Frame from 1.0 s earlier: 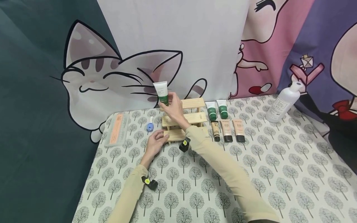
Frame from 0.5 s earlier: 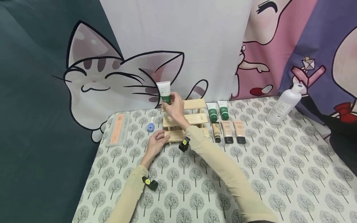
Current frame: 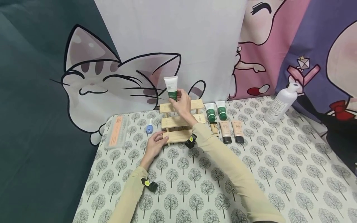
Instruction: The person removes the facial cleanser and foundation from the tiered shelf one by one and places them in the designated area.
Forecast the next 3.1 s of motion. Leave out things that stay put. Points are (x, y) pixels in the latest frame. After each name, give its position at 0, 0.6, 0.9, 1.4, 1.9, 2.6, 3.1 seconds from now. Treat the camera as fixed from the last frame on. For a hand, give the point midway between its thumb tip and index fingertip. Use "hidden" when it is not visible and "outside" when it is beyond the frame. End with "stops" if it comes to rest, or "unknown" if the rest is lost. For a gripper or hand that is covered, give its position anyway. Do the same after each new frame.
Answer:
white and green facial cleanser tube: (172, 87) (189, 82) (200, 80) (217, 80) (228, 85) (236, 96) (233, 103)
right hand: (172, 95) (189, 89) (198, 88) (215, 88) (225, 93) (235, 105) (233, 112)

